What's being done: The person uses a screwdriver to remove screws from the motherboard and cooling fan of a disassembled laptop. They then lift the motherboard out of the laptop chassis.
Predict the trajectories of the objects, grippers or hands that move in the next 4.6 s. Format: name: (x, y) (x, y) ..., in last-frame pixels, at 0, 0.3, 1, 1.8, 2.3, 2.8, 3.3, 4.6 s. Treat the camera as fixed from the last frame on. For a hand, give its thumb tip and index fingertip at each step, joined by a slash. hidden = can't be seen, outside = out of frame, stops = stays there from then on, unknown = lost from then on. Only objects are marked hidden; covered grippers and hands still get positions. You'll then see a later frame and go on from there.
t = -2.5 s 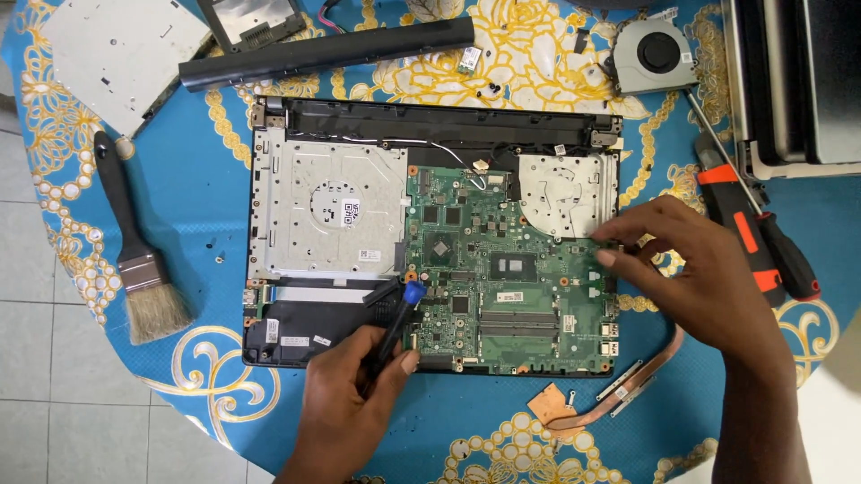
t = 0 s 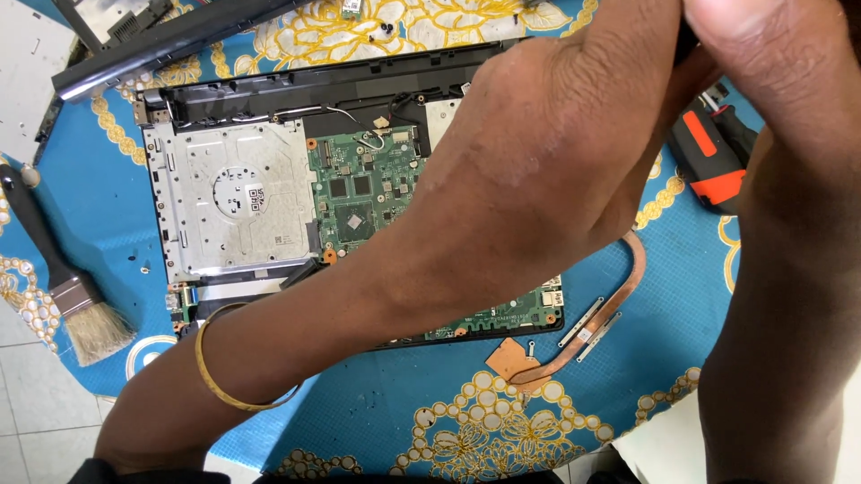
black screwdriver with blue cap: (683, 40) (687, 36) (694, 100) (663, 163) (734, 105) (720, 118) (823, 145) (851, 133)
left hand: (695, 80)/(672, 29) (709, 72)/(685, 14) (711, 153)/(723, 10) (751, 162)/(760, 107) (798, 155)/outside (842, 171)/outside (790, 210)/(816, 112) outside

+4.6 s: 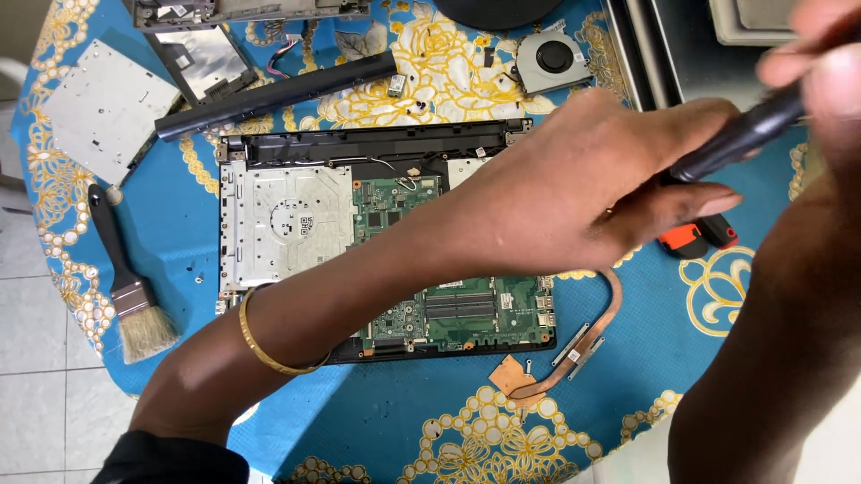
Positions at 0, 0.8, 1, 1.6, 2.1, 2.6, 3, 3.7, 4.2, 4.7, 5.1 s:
black screwdriver with blue cap: (702, 161) (650, 147) (654, 142) (652, 148) (633, 143) (636, 148) (669, 165) (629, 179) (662, 188) (668, 150) (679, 163)
left hand: (729, 205)/(712, 161) (667, 184)/(659, 156) (670, 178)/(660, 159) (662, 182)/(658, 146) (649, 177)/(651, 138) (647, 181)/(654, 130) (667, 193)/(708, 127) (688, 187)/(680, 146) (672, 233)/(705, 161) (672, 198)/(669, 169) (688, 215)/(720, 105)
right hand: (838, 78)/(797, 49) (700, 84)/(749, 42) (709, 82)/(755, 40) (706, 93)/(755, 46) (673, 76)/(725, 39) (687, 94)/(732, 41) (761, 130)/(735, 126) (723, 161)/(720, 107) (699, 140)/(731, 66) (767, 124)/(702, 103) (703, 140)/(722, 104)

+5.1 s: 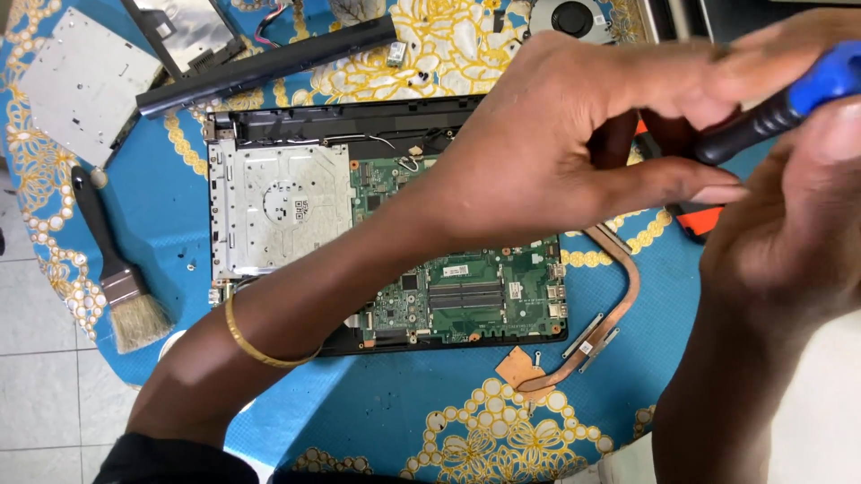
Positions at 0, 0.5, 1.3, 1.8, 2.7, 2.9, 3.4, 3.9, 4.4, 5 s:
black screwdriver with blue cap: (729, 140) (689, 175) (687, 84) (499, 43) (108, 128) (65, 157) (224, 319) (324, 352) (290, 359) (236, 287)
green laptop motherboard: (452, 266) (452, 266) (452, 266) (452, 266) (452, 266) (452, 266) (408, 268) (412, 265) (453, 242) (479, 235)
left hand: (737, 204)/(791, 66) (713, 219)/(766, 130) (742, 127)/(634, 105) (543, 94)/(433, 110) (111, 136)/(125, 135) (90, 168)/(120, 159) (262, 324)/(262, 313) (371, 370)/(346, 337) (344, 352)/(332, 299) (272, 284)/(248, 303)
right hand: (762, 112)/(788, 66) (756, 108)/(786, 76) (702, 120)/(706, 131) (552, 240)/(546, 232) (617, 203)/(633, 192) (656, 200)/(671, 185) (535, 235)/(533, 206) (560, 218)/(561, 194) (598, 206)/(585, 191) (610, 192)/(598, 177)

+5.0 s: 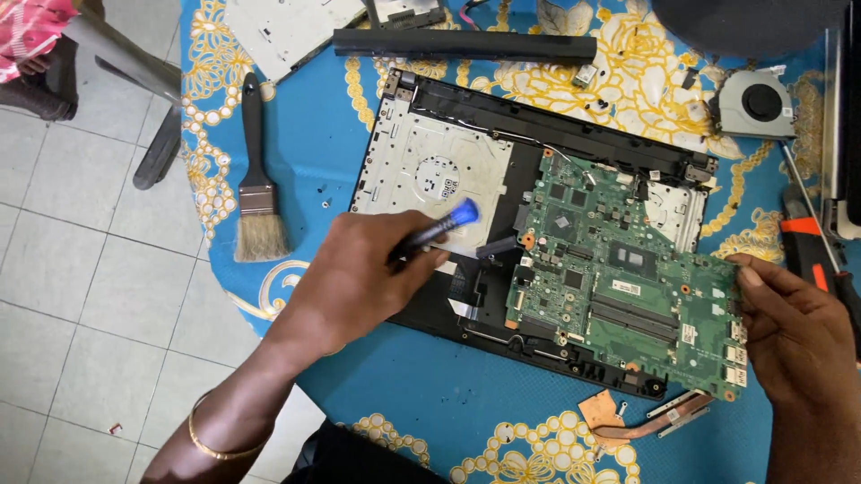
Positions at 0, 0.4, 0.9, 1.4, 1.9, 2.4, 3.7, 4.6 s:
black screwdriver with blue cap: (408, 245) (481, 228) (472, 237) (463, 316) (454, 327) (466, 330) (488, 340) (519, 363)
green laptop motherboard: (624, 274) (625, 276) (629, 274) (627, 273) (606, 277) (591, 289) (594, 290) (598, 296)
left hand: (441, 254)/(413, 264) (491, 245)/(481, 242) (481, 248)/(500, 208) (467, 315)/(482, 302) (462, 329)/(478, 314) (498, 334)/(481, 333) (502, 347)/(493, 328) (494, 335)/(491, 347)
right hand: (744, 276)/(732, 257) (748, 273)/(731, 257) (753, 276)/(741, 263) (752, 277)/(743, 265) (735, 285)/(736, 274) (723, 307)/(723, 297) (717, 311)/(716, 299) (714, 308)/(705, 291)

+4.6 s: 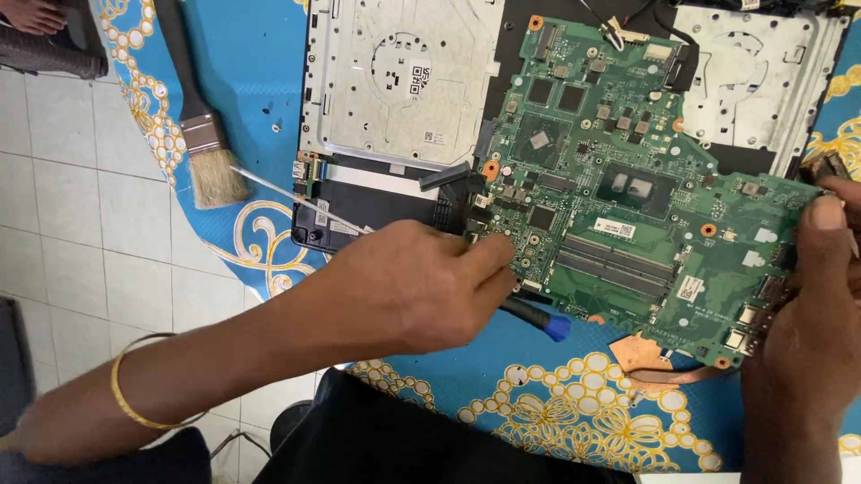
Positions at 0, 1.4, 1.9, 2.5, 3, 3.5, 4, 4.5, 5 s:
black screwdriver with blue cap: (511, 307) (446, 275) (402, 309) (429, 283) (418, 281) (414, 275) (427, 218) (497, 64) (528, 29)
green laptop motherboard: (627, 211) (626, 215) (611, 205) (626, 213) (615, 208) (618, 205) (625, 207) (604, 198) (569, 155)
left hand: (479, 273)/(475, 289) (412, 248)/(411, 258) (446, 302)/(449, 281) (484, 284)/(454, 234) (475, 275)/(458, 251) (466, 274)/(454, 254) (475, 220)/(462, 190) (543, 87)/(474, 103) (553, 51)/(513, 63)
right hand: (833, 211)/(821, 185) (824, 217)/(820, 185) (802, 202)/(770, 162) (843, 227)/(851, 195) (830, 147)/(820, 124) (684, 31)/(700, 30) (705, 31)/(712, 33) (715, 16)/(723, 26) (571, 223)/(593, 210)

